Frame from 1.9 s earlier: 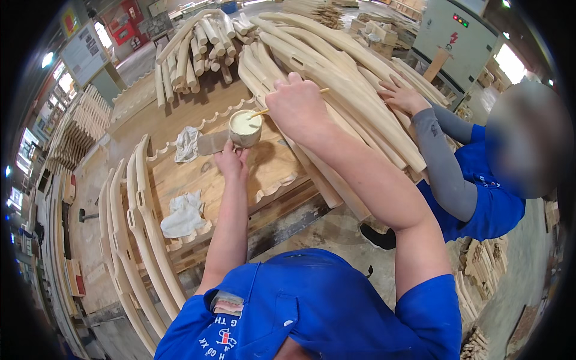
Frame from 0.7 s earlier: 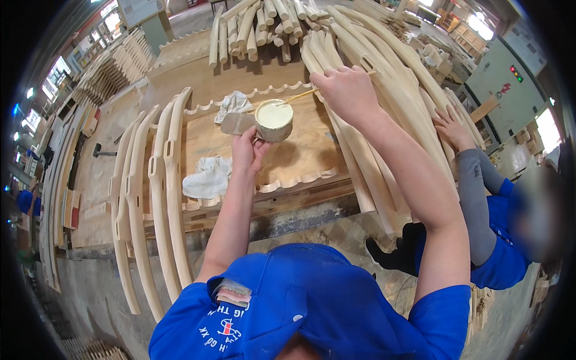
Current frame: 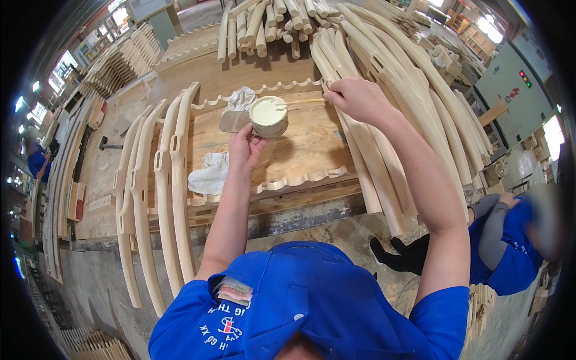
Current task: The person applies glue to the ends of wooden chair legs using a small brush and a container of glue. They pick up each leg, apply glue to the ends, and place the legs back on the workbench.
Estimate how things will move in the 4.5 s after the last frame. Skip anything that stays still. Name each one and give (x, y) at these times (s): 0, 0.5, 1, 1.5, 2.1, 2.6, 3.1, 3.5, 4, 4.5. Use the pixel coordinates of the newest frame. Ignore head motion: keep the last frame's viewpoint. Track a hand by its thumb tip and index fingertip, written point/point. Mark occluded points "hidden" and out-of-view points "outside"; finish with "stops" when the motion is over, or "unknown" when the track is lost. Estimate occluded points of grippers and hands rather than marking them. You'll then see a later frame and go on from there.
glue cup with flat handle: (268, 117) (268, 111) (231, 122) (225, 132) (226, 135) stops
thin wooden glue stick: (326, 94) (326, 81) (289, 94) (295, 128) (312, 130) (324, 144) (319, 149) (326, 154) (323, 167) (312, 147)
small crumpled white rag: (240, 99) (240, 99) (240, 99) (240, 99) (249, 100) (297, 109) (295, 127) (298, 115) (299, 113) (313, 124)
left hand: (250, 124)/(252, 119) (247, 116)/(252, 114) (220, 115)/(223, 118) (219, 120)/(224, 125) (251, 107)/(240, 101) (289, 114)/(288, 108) (279, 133)/(280, 128) (280, 118)/(281, 114) (280, 116)/(280, 112) (272, 118)/(276, 110)
right hand: (328, 97)/(339, 101) (329, 79)/(336, 75) (312, 113)/(310, 112) (314, 145)/(310, 147) (323, 154)/(318, 151) (336, 170)/(331, 167) (331, 174)/(324, 170) (333, 181)/(327, 176) (329, 190)/(321, 183) (322, 169)/(315, 166)

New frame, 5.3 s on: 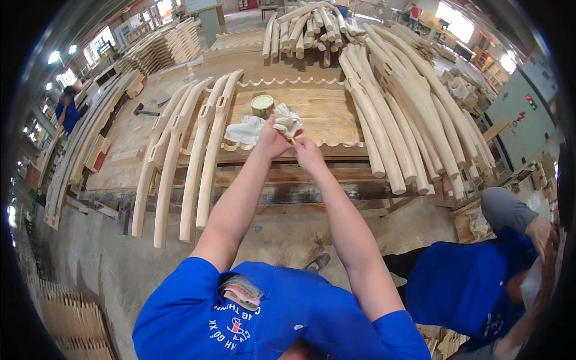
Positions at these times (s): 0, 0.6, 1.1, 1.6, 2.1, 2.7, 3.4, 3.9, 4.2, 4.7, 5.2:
glue cup with flat handle: (263, 106) (263, 106) (263, 106) (263, 106) (263, 106) (263, 106) (263, 106) (266, 107) (271, 110) (282, 82) (290, 86)
thin wooden glue stick: (292, 139) (318, 167) (334, 174) (351, 181) (357, 189) (334, 156) (310, 75) (303, 96) (330, 82) (331, 73) (312, 72)
small crumpled white rag: (287, 121) (319, 142) (383, 169) (351, 147) (280, 60) (308, 92) (305, 92) (313, 107) (325, 105) (317, 95) (300, 96)
left hand: (271, 112)/(294, 112) (314, 134)/(326, 134) (388, 172)/(383, 176) (352, 144)/(355, 155) (284, 60)/(271, 53) (316, 93)/(308, 83) (261, 103)/(254, 108) (265, 108)/(259, 111) (273, 109)/(268, 113) (259, 85)/(269, 81) (263, 92)/(274, 85)
right hand: (295, 140)/(295, 140) (322, 169)/(316, 174) (380, 189)/(371, 193) (353, 188)/(346, 196) (364, 208)/(359, 215) (342, 174)/(339, 178) (312, 93)/(316, 91) (316, 109)/(319, 107) (324, 100)/(326, 101) (318, 89)/(318, 91) (303, 91)/(302, 90)

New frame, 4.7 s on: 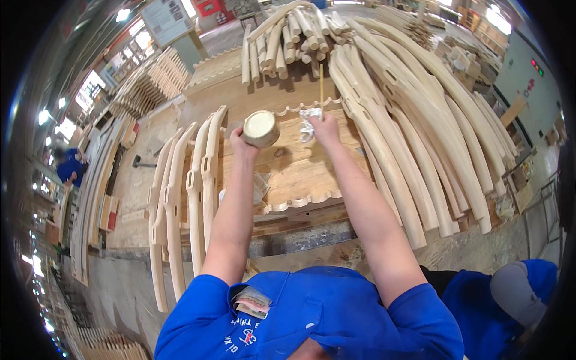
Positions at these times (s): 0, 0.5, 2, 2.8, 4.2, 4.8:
glue cup with flat handle: (261, 129) (269, 134) (279, 142) (277, 135) (265, 129) (258, 135)
thin wooden glue stick: (321, 92) (297, 98) (302, 92) (304, 97) (296, 98) (317, 78)
small crumpled white rag: (310, 123) (289, 132) (301, 120) (295, 132) (288, 133) (319, 109)
left hand: (240, 126)/(250, 117) (245, 136)/(256, 122) (259, 134)/(271, 125) (245, 139)/(256, 138) (245, 131)/(253, 119) (244, 120)/(249, 120)
right hand: (309, 117)/(310, 117) (292, 126)/(291, 123) (303, 119)/(302, 112) (298, 127)/(298, 122) (291, 130)/(292, 128) (319, 106)/(325, 105)

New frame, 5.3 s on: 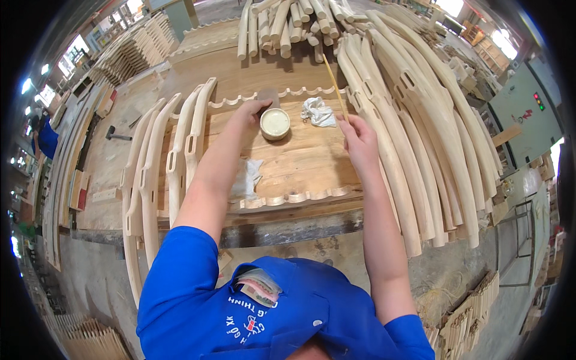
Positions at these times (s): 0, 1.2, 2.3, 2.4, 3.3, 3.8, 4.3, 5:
thin wooden glue stick: (337, 89) (482, 258) (499, 205) (501, 200) hidden hidden hidden (503, 265)
short slotted wooden leg: hidden hidden hidden hidden hidden (476, 131) (488, 170) (483, 254)
short slotted wooden leg: hidden hidden hidden hidden hidden (486, 133) (495, 169) (490, 272)
left hand: (271, 98)/(272, 104) (362, 195)/(362, 192) (361, 248)/(358, 249) (362, 250)/(359, 250) (374, 272)/(371, 274) (394, 270)/(388, 271) (408, 248)/(404, 247) (475, 270)/(494, 263)
right hand: (343, 122)/(339, 118) (458, 276)/(449, 283) (485, 206)/(486, 212) (486, 201)/(487, 206) (468, 136)/(472, 130) (468, 137)/(468, 129) (500, 176)/(491, 171) (491, 291)/(487, 281)

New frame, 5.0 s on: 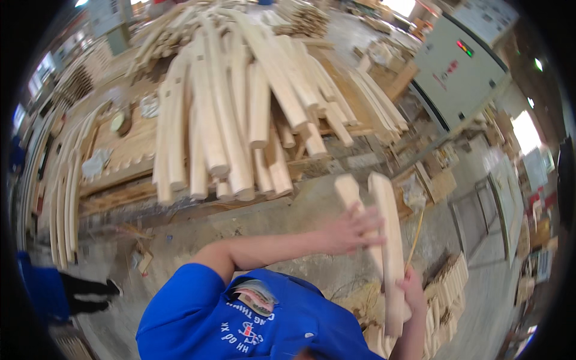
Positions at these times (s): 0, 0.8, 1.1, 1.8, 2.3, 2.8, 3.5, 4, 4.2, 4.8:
thin wooden glue stick: (415, 241) (251, 296) (186, 301) (114, 234) (114, 185) (122, 195) (128, 231) (133, 264) (142, 279) (223, 343)
short slotted wooden leg: (364, 225) (251, 272) (146, 302) (70, 250) (60, 180) (63, 160) (57, 125) (66, 115) (71, 139) (134, 248)
short slotted wooden leg: (392, 252) (250, 263) (146, 296) (91, 220) (92, 167) (105, 156) (118, 180) (129, 218) (135, 240) (225, 319)
left hand: (357, 249)/(383, 237) (251, 299)/(254, 268) (143, 309)/(147, 292) (67, 250)/(70, 238) (58, 169)/(62, 167) (61, 159)/(65, 145) (60, 124)/(53, 113) (78, 134)/(54, 104) (86, 161)/(55, 128) (125, 240)/(125, 237)
right hand: (395, 280)/(393, 266) (285, 308)/(280, 293) (190, 337)/(182, 314) (112, 270)/(110, 253) (105, 216)/(107, 191) (113, 223)/(118, 194) (114, 241)/(126, 215) (133, 277)/(144, 259) (141, 293)/(154, 276) (211, 350)/(229, 342)

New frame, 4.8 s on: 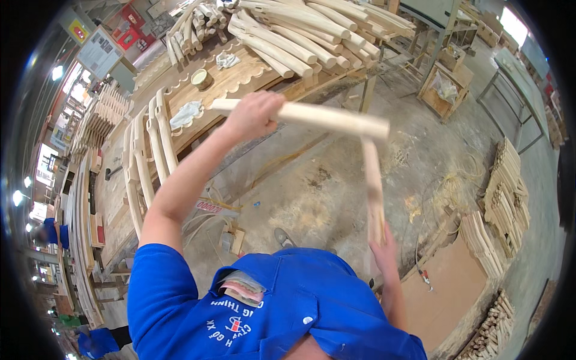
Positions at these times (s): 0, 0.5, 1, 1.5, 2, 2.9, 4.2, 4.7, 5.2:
thin wooden glue stick: (382, 225) hidden hidden hidden (403, 178) (382, 143) (180, 66) (169, 63) (149, 98)
short slotted wooden leg: (292, 113) (301, 167) (280, 160) (220, 73) (150, 116) (148, 135) stops
short slotted wooden leg: (374, 193) (415, 231) (405, 210) (412, 178) (377, 136) (356, 116) (179, 93) (170, 90) (159, 116)
left hand: (279, 113)/(284, 101) (293, 169)/(295, 159) (278, 163)/(287, 155) (231, 108)/(223, 73) (149, 105)/(158, 102) (149, 122)/(144, 123) (181, 169)/(164, 161) (189, 164)/(178, 143) (194, 170)/(186, 153)
right hand: (373, 242)/(385, 221) (390, 264)/(406, 251) (388, 243)/(403, 230) (395, 222)/(412, 208) (365, 184)/(383, 164) (339, 151)/(354, 131) (180, 90)/(181, 94) (167, 88)/(168, 91) (156, 113)/(161, 115)

